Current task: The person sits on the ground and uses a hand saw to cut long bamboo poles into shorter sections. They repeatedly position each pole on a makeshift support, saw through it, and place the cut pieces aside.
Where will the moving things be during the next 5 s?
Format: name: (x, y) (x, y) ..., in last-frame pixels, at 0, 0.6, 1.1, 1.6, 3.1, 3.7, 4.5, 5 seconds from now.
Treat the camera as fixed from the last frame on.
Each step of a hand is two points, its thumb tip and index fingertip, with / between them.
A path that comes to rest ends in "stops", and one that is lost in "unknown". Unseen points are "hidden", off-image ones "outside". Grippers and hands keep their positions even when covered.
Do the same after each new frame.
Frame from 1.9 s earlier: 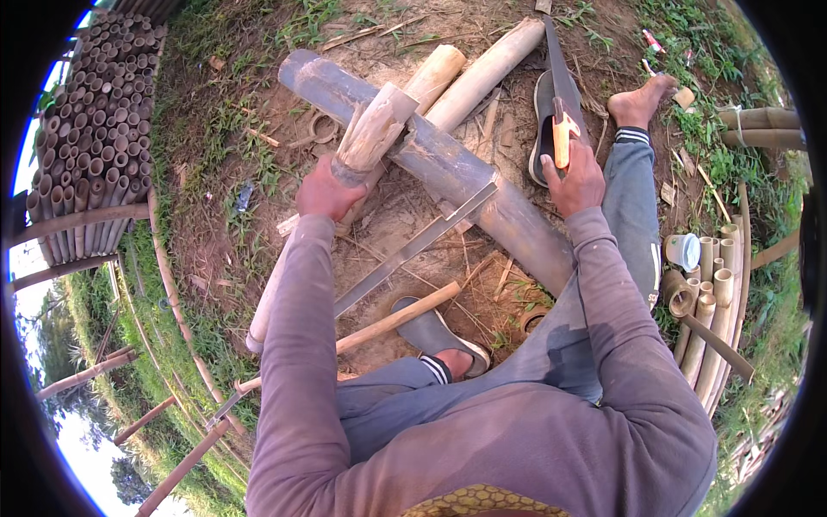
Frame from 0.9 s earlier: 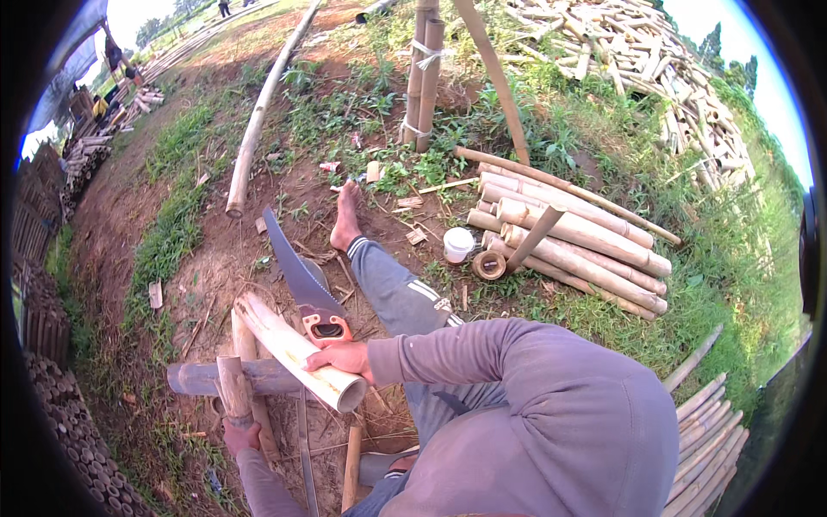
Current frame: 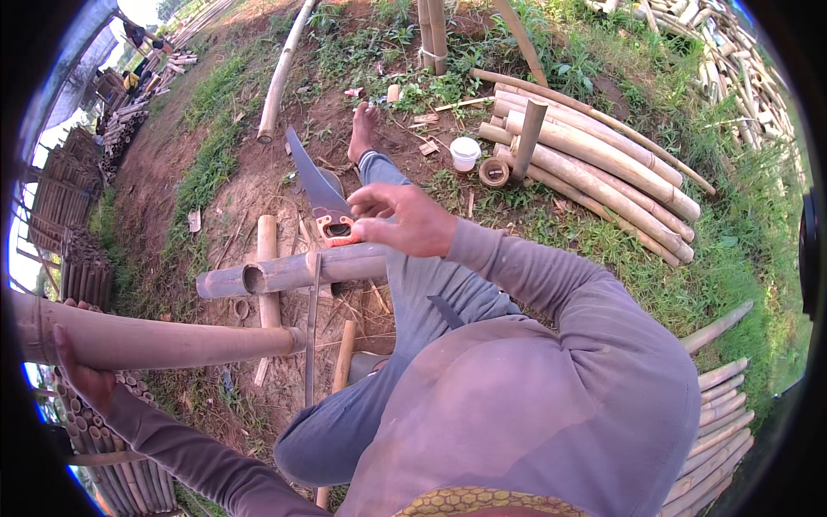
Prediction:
hand saw with orange handle: (319, 191) (319, 191) (319, 191) (319, 191) (319, 191) (318, 187) (328, 181) (344, 144)
cut bamboo section with a scraped end: (110, 340) (536, 83) (634, 141) (601, 124) hidden hidden hidden hidden
left hand: (57, 327)/(67, 303) (213, 236)/(194, 194) (226, 388)/(219, 390) (217, 394)/(207, 390) (337, 380)/(323, 378) (334, 376)/(301, 373) (336, 371)/(310, 373) (259, 336)/(245, 325)
right hand: (357, 233)/(352, 205) (530, 119)/(541, 53) (639, 165)/(641, 128) (562, 153)/(569, 136) (328, 136)/(318, 122) (340, 236)/(349, 230) (336, 239)/(353, 224) (354, 188)/(361, 166)

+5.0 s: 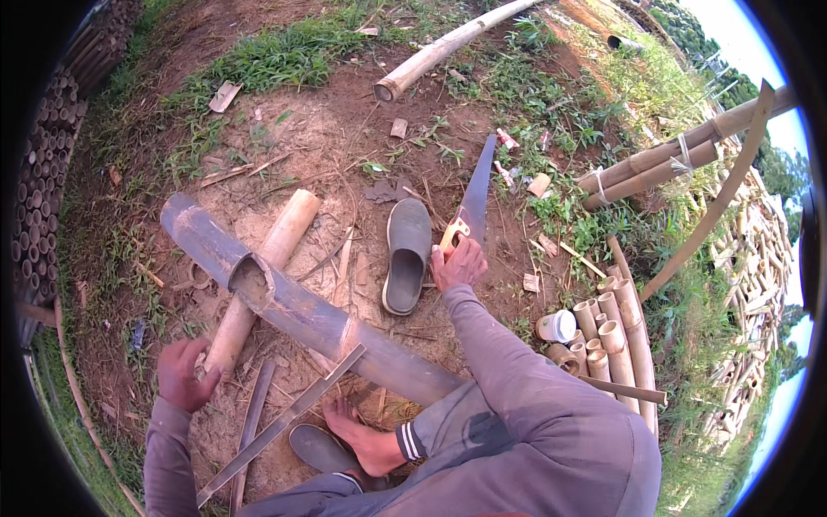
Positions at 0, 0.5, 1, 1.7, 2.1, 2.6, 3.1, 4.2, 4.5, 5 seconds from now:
hand saw with orange handle: (473, 207) (477, 207) (475, 203) (478, 203) (473, 232) (458, 233) stops
long bamboo pole: (459, 37) (459, 37) (429, 69) (623, 51) (280, 340) outside (164, 445) (187, 393) outside outside
thin bamboo measuring strip: (274, 430) (274, 430) (274, 430) (274, 430) (274, 430) (274, 430) (274, 430) (227, 480) (192, 445) (175, 469)
left hand: (217, 367)/(204, 342) (364, 128)/(342, 101) (414, 101)/(378, 87) (355, 203)/(354, 208) outside/(170, 512) outside (143, 486)/(142, 472) (148, 452)/(161, 457) (176, 456)/(159, 447) (193, 469)/(173, 476)
right hand: (434, 253)/(460, 238) (437, 266)/(459, 244) (432, 264)/(452, 244) (433, 262)/(451, 241) (453, 224)/(437, 230) (297, 194)/(294, 201) (297, 149)/(300, 163) (294, 431)/(297, 407) (250, 384)/(240, 373) (232, 391)/(208, 362)

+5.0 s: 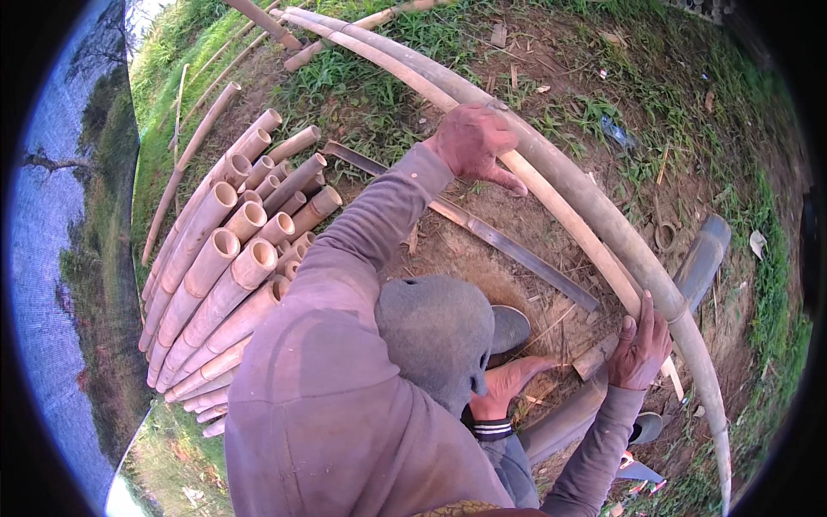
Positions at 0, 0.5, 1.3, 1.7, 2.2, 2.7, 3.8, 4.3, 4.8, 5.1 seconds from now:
hand saw with orange handle: (638, 472) (638, 472) (638, 472) (638, 472) (638, 472) (629, 464) (570, 443) (580, 432) stops
long bamboo pole: (601, 217) (598, 212) (631, 243) (669, 305) (684, 331) (668, 307) (683, 313) (677, 304) stops
thin bamboo measuring strip: (519, 165) (505, 144) (540, 165) (596, 198) (625, 234) (598, 208) (600, 203) (603, 209) (604, 215) (604, 219)
left hand: (518, 194)/(498, 148) (501, 164)/(488, 121) (491, 140)/(477, 104) (543, 176)/(564, 151) (578, 193)/(595, 183) (573, 193)/(591, 183) (586, 187)/(599, 177) stops
right hand: (628, 319)/(651, 293) (620, 299)/(638, 278) (615, 270)/(632, 251) (625, 253)/(640, 242) (644, 350)/(662, 351) (603, 448)/(614, 455) (502, 440)/(502, 447) (510, 441)/(510, 445) stops

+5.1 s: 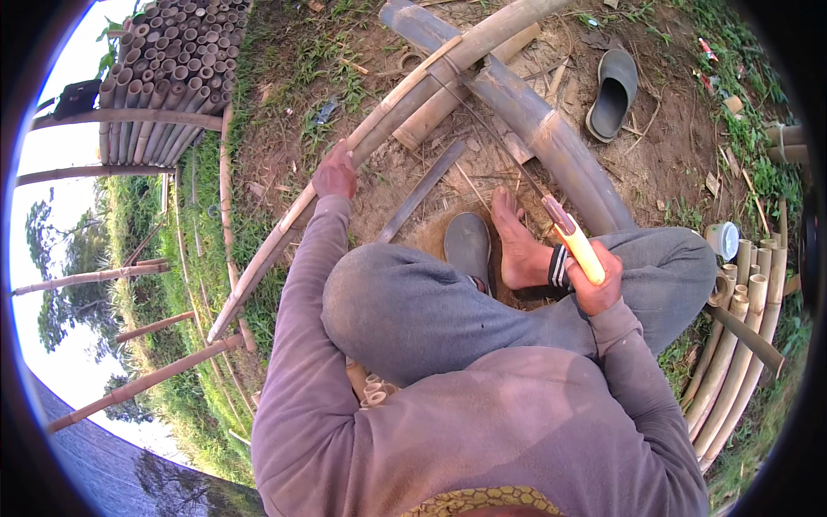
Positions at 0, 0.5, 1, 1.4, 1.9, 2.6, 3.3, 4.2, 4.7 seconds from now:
hand saw with orange handle: (530, 181) (587, 179) (611, 130) (621, 102) (577, 71) (555, 57) (524, 30) (523, 40) (524, 44)
long bamboo pole: (465, 50) (464, 47) (457, 58) (469, 55) (472, 35) (475, 45) (446, 18) (446, 24) (459, 17)
thin bamboo measuring strip: (344, 150) (342, 163) (444, 137) stops
left hand: (348, 153)/(342, 139) (358, 172)/(349, 155) (387, 146)/(368, 114) (417, 120)/(402, 91) (432, 89)/(418, 63) (435, 96)/(421, 71) (406, 69)/(390, 46) (416, 64)/(397, 44) (454, 8)/(435, 23)
right hand: (567, 256)/(571, 252) (607, 279)/(612, 262) (634, 227)/(638, 221) (644, 194)/(647, 192) (623, 155)/(635, 140) (609, 122)/(619, 102) (580, 86)/(586, 66) (578, 95)/(582, 77) (576, 104)/(581, 82)

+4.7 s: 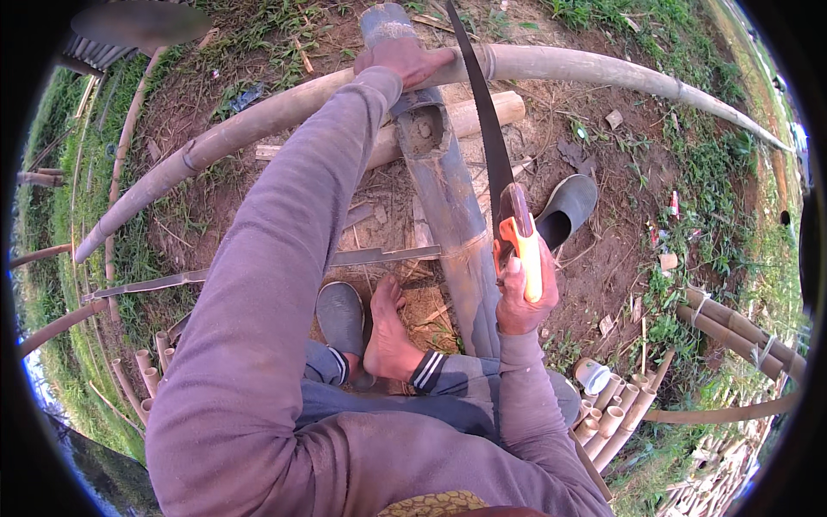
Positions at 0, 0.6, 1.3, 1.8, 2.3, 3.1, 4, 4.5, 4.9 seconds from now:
hand saw with orange handle: (499, 162) (498, 169) (495, 159) (493, 165) (493, 155) (488, 164) (479, 67) (488, 89) (481, 74)
long bamboo pole: (446, 65) (446, 62) (439, 64) (434, 64) (435, 67) (411, 68) stops
left hand: (447, 55)/(415, 55) (451, 53)/(412, 53) (450, 55)/(409, 54) (454, 57)/(412, 56) (459, 58)/(416, 57) (340, 107)/(332, 76) (352, 106)/(344, 74) (350, 108)/(344, 77) (344, 108)/(335, 77)
right hand: (513, 258)/(532, 230) (509, 267)/(532, 238) (512, 253)/(533, 223) (508, 257)/(531, 228) (512, 243)/(527, 213) (509, 259)/(528, 229) (508, 135)/(515, 122) (527, 174)/(533, 158) (513, 128)/(527, 113)

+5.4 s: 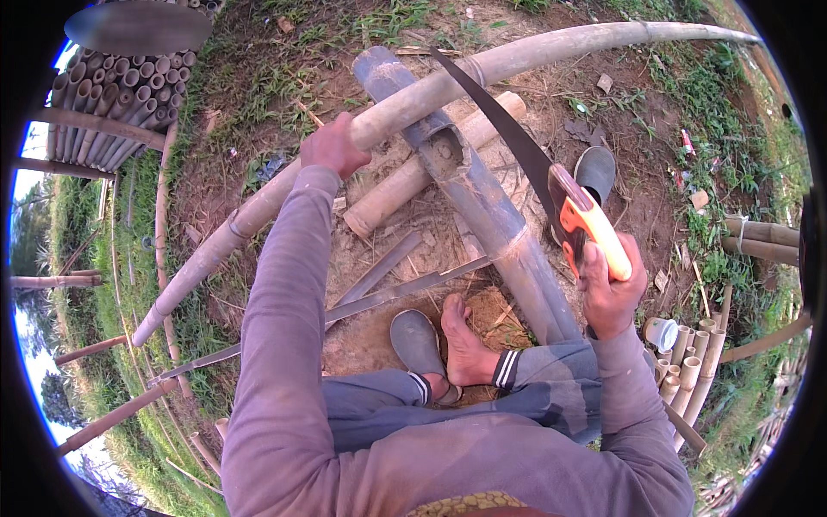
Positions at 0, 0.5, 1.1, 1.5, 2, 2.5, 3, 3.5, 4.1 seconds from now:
hand saw with orange handle: (540, 171) (551, 178) (548, 175) (501, 126) (466, 82) (457, 68) (463, 62) (477, 86) (466, 73)
right hand: (579, 236)/(586, 226) (586, 234)/(590, 229) (597, 243)/(601, 238) (557, 183)/(564, 183) (521, 114)/(530, 119) (504, 92)/(512, 100) (502, 89)/(511, 94) (527, 142)/(535, 145) (504, 96)/(511, 101)

